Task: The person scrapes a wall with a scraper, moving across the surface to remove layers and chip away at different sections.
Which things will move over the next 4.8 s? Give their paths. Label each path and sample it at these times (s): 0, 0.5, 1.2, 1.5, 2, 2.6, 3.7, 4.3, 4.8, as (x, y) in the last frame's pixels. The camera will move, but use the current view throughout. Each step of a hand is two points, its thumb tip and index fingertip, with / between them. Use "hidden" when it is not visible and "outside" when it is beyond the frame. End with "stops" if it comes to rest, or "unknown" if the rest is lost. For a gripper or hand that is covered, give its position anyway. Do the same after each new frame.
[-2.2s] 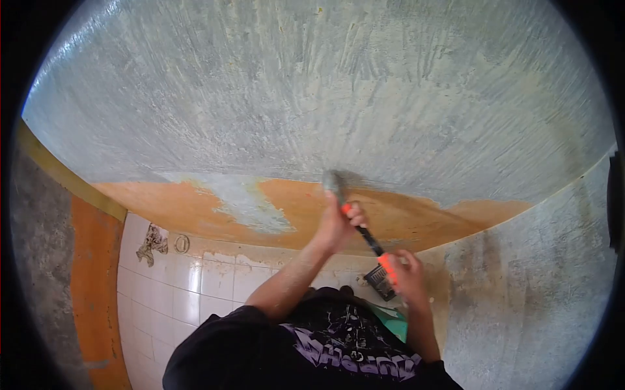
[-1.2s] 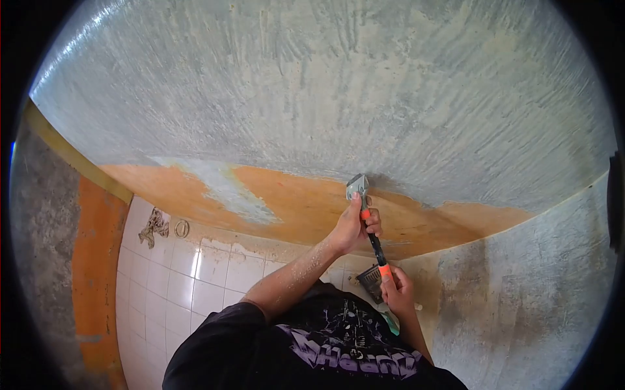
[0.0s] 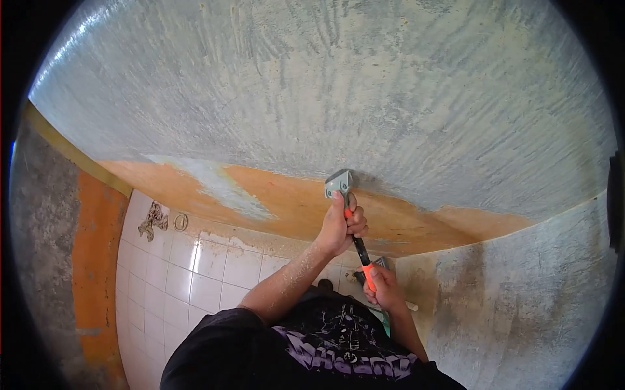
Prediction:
metal scraper with orange and black handle: (355, 235) (367, 238) (361, 235) (361, 235) (342, 230) (335, 230) (322, 233) (316, 233) (312, 233)
left hand: (336, 191)/(354, 210) (349, 195)/(365, 215) (336, 190)/(356, 210) (336, 191)/(357, 212) (310, 186)/(335, 204) (302, 186)/(327, 204) (305, 187)/(316, 210) (309, 189)/(312, 210) (313, 191)/(314, 211)
right hand: (373, 268)/(359, 273) (384, 271)/(372, 277) (377, 269)/(368, 272) (378, 270)/(369, 272) (368, 265)/(360, 267) (358, 264)/(353, 265) (334, 274)/(328, 274) (328, 266)/(316, 269) (320, 266)/(310, 270)

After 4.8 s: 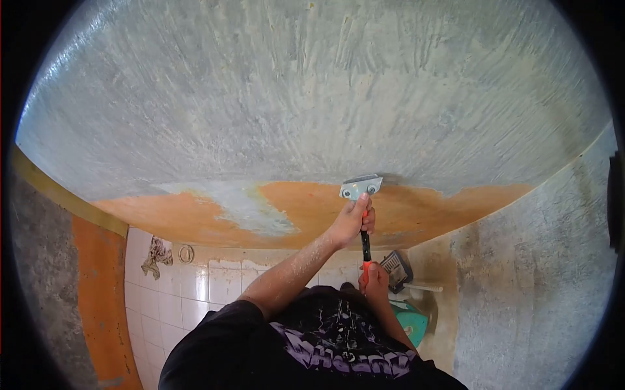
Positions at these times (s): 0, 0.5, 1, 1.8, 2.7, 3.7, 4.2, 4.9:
left hand: (365, 193)/(367, 212) (364, 195)/(366, 215) (366, 196)/(368, 214) (361, 195)/(365, 214) (359, 193)/(365, 211) (366, 193)/(370, 212) (375, 193)/(376, 213) (384, 193)/(381, 213)

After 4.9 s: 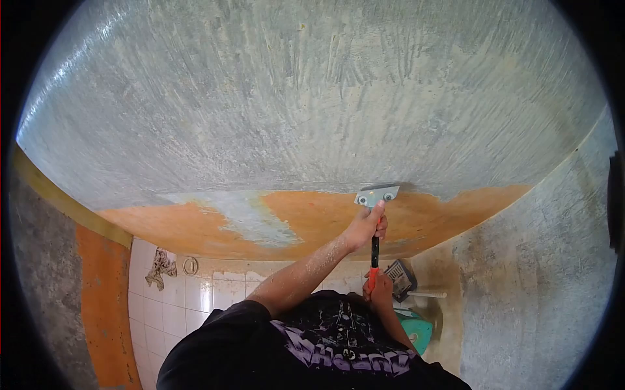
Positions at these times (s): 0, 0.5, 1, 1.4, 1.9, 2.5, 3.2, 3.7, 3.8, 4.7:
metal scraper with orange and black handle: (375, 242) (376, 241) (375, 238) (372, 241) (374, 243) (430, 244) (453, 237) (457, 233) stops
left hand: (381, 199)/(379, 219) (384, 199)/(382, 218) (378, 198)/(378, 217) (374, 198)/(375, 216) (370, 206)/(376, 222) (421, 208)/(432, 224) (449, 202)/(453, 219) (450, 201)/(457, 215) (450, 202)/(456, 216) (444, 200)/(453, 213)
right hand: (381, 268)/(367, 277) (382, 269)/(369, 277) (383, 267)/(369, 276) (379, 268)/(367, 277) (383, 272)/(376, 279) (440, 276)/(432, 279) (461, 256)/(453, 266) (466, 253)/(458, 263) stops

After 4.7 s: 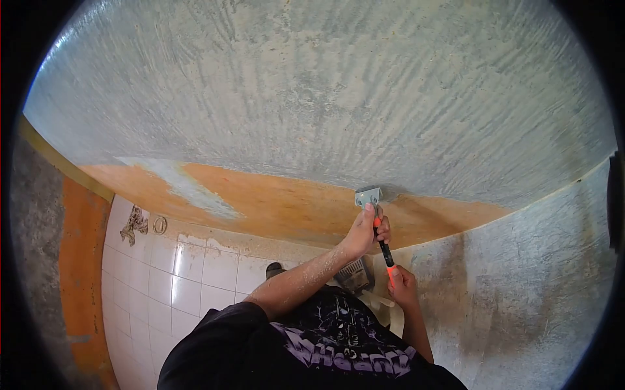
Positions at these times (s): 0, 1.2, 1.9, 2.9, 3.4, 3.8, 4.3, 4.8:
metal scraper with orange and black handle: (382, 242) (385, 240) (381, 237) (364, 231) (354, 229) (343, 228) (338, 227) (328, 225)
left hand: (367, 201)/(380, 219) (367, 200)/(383, 217) (358, 197)/(376, 213) (328, 191)/(353, 205) (316, 188)/(343, 202) (303, 188)/(330, 201) (297, 186)/(325, 198) (287, 184)/(315, 197)
right hand: (395, 268)/(387, 275) (400, 268)/(396, 278) (400, 263)/(397, 274) (389, 260)/(388, 268) (381, 258)/(381, 264) (370, 259)/(373, 265) (365, 257)/(369, 265) (353, 255)/(358, 263)

